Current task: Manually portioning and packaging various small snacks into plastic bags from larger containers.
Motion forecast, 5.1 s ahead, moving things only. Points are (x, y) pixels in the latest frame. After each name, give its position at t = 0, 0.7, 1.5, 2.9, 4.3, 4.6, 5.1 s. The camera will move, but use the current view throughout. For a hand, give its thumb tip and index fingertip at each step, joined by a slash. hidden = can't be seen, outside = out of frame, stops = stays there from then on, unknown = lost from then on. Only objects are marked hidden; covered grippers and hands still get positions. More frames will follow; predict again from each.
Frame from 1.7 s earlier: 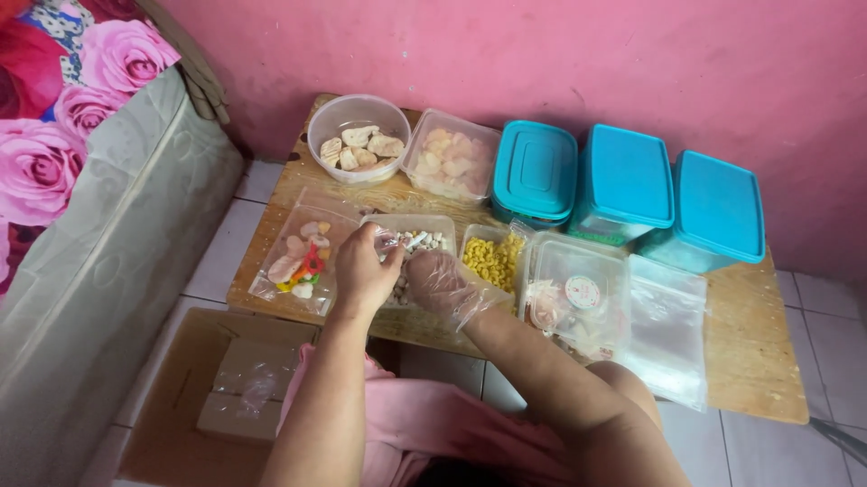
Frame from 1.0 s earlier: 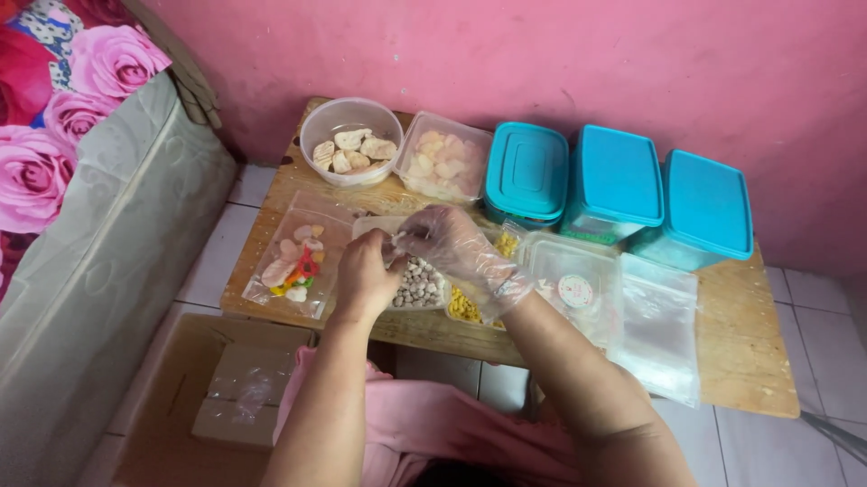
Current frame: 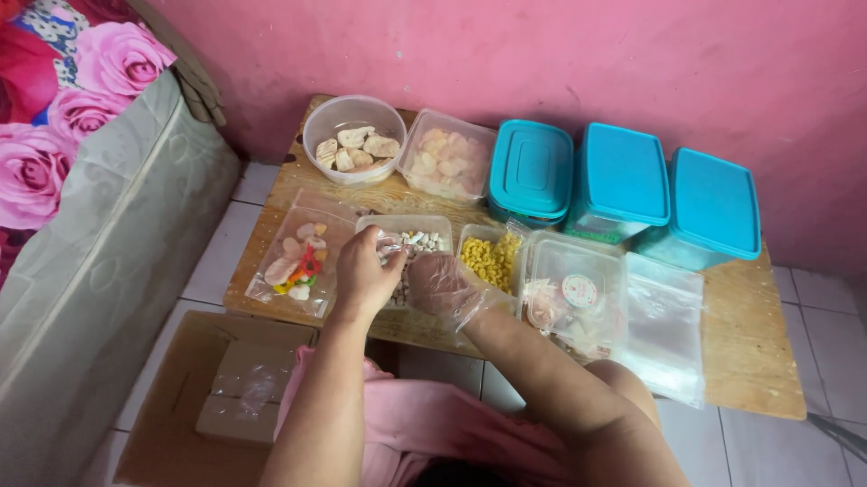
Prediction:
small clear plastic bag for white snack balls: (390, 248) (394, 249) (399, 256) (399, 257) (430, 265) (435, 265) (436, 271)
left hand: (408, 253)/(390, 249) (402, 258)/(388, 252) (412, 264)/(397, 254) (412, 265)/(402, 249) (435, 275)/(423, 274) (433, 278)/(425, 274) (448, 290)/(438, 249)
right hand: (421, 285)/(429, 282) (410, 257)/(415, 258) (403, 247)/(396, 242) (404, 251)/(411, 251) (445, 250)/(444, 245) (449, 252)/(450, 250) (447, 262)/(451, 260)

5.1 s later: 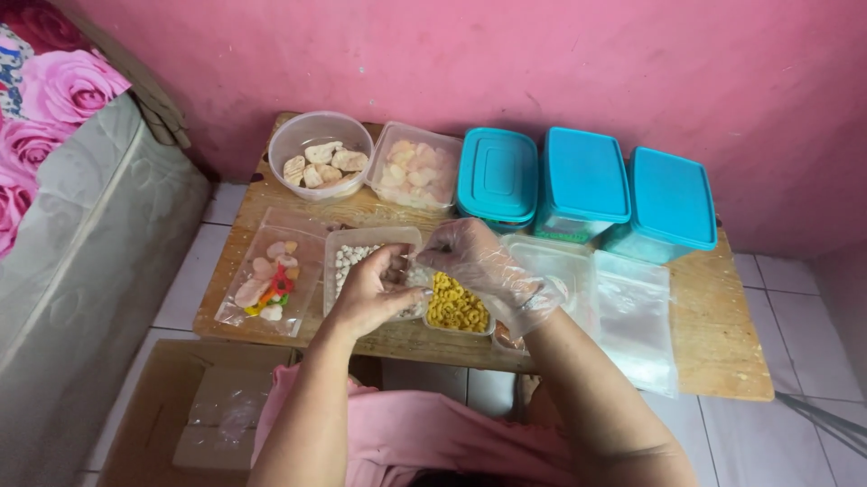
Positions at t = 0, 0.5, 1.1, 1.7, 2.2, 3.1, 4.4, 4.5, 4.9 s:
small clear plastic bag for white snack balls: (413, 276) (396, 266) (353, 261) (368, 264) (366, 265) (354, 260) (367, 267) stops
left hand: (427, 294)/(415, 254) (412, 270)/(399, 255) (369, 258)/(358, 248) (375, 272)/(368, 260) (370, 277)/(366, 265) (367, 267)/(355, 255) (375, 282)/(366, 271) stops
right hand: (423, 267)/(427, 265) (414, 249)/(416, 248) (395, 297)/(402, 297) (390, 291)/(389, 292) (396, 250)/(383, 240) (367, 281)/(369, 288) (366, 263)/(367, 253) (364, 264)/(367, 252) (366, 271)/(369, 267)

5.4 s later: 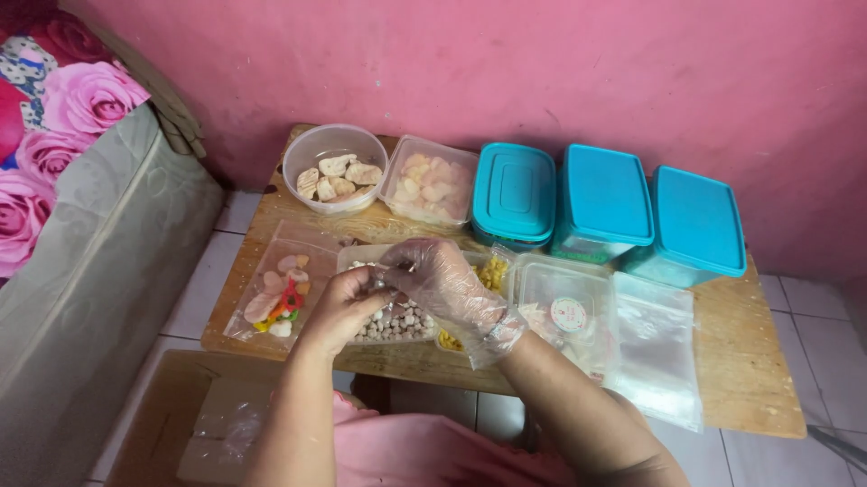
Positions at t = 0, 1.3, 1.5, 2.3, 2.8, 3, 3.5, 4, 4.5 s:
small clear plastic bag for white snack balls: (381, 288) (390, 296) (396, 282) (394, 297) (386, 291) (376, 289) (382, 296) (390, 300) (393, 304)
left hand: (402, 295)/(402, 281) (390, 282)/(397, 265) (401, 294)/(401, 276) (396, 289)/(399, 281) (392, 284)/(392, 277) (377, 274)/(376, 268) (387, 283)/(385, 271) (383, 292)/(387, 283) (386, 292)/(387, 287)
right hand: (387, 278)/(381, 268) (397, 282)/(395, 270) (408, 275)/(404, 264) (405, 299)/(403, 285) (407, 278)/(409, 267) (404, 280)/(396, 272) (398, 289)/(398, 281) (396, 291)/(397, 286) (397, 292)/(403, 290)

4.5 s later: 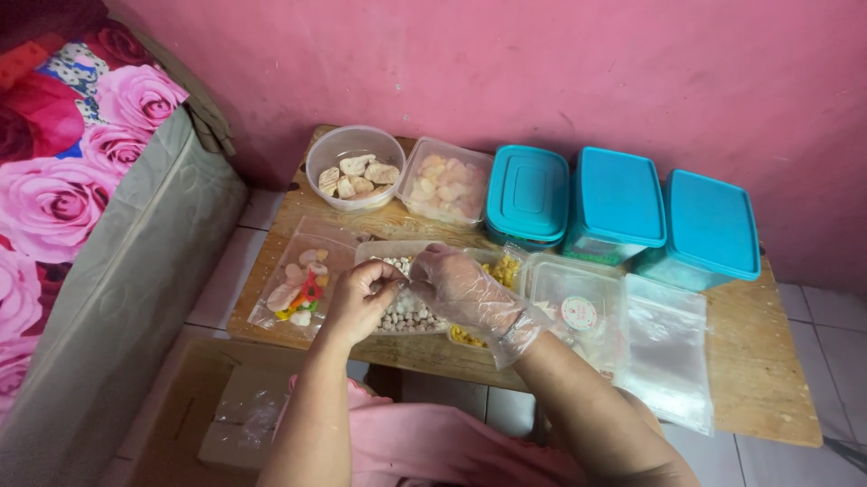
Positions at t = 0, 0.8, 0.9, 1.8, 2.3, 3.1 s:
left hand: (401, 289)/(402, 284) (406, 294)/(409, 288) (406, 293)/(408, 288) (421, 300)/(418, 298) (424, 305)/(418, 306) (425, 306)/(424, 304)

